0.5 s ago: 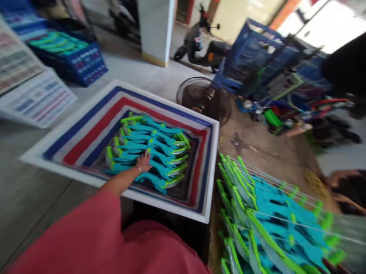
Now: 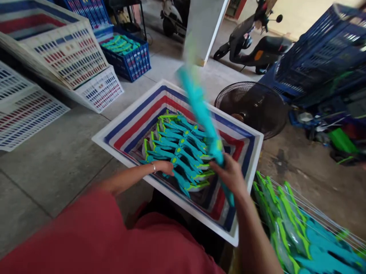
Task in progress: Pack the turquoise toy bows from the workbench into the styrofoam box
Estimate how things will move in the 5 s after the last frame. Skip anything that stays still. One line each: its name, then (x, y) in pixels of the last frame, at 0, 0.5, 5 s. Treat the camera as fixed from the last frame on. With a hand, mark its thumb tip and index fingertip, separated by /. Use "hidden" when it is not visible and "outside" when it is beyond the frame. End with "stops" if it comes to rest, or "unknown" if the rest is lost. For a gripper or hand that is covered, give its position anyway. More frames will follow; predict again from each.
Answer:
turquoise toy bow with green tips: (214, 145) (172, 175) hidden
left hand: (173, 175)/(169, 173) (164, 174)/(170, 167) unknown
right hand: (209, 165)/(213, 162) (178, 181)/(175, 180) outside

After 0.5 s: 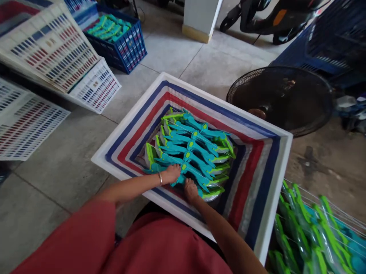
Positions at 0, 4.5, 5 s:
right hand: (188, 184)/(186, 183) outside unknown

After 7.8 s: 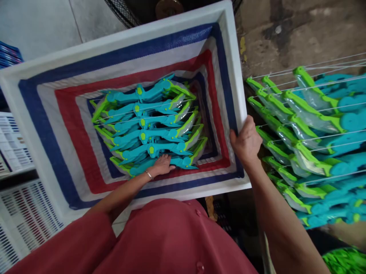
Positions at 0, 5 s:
left hand: (174, 166)/(171, 157) (170, 153)/(166, 145)
right hand: (231, 130)/(246, 115) (235, 138)/(243, 132)

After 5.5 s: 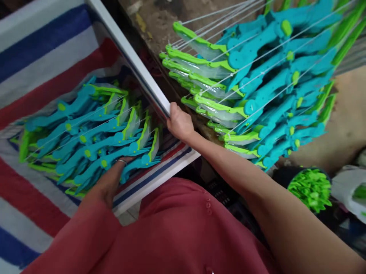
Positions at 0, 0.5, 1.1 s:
turquoise toy bow with green tips: (115, 171) (106, 167) (119, 173)
right hand: (171, 117)/(170, 110) (166, 116)/(160, 106) (173, 118)/(173, 112)

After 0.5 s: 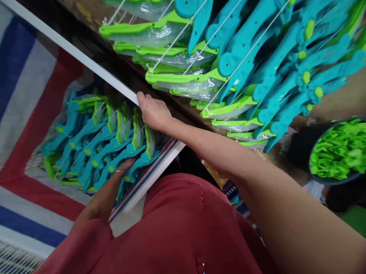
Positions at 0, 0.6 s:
turquoise toy bow with green tips: (117, 171) (131, 174)
left hand: (140, 153)/(141, 153) (145, 168)/(144, 158)
right hand: (147, 109)/(138, 101) (155, 109)/(154, 102)

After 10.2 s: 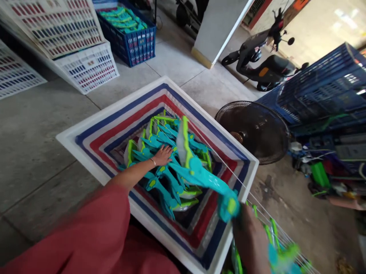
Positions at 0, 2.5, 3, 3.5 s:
left hand: (171, 159)/(173, 151) (174, 149)/(177, 142) (173, 151)/(177, 142) (178, 155)/(181, 146)

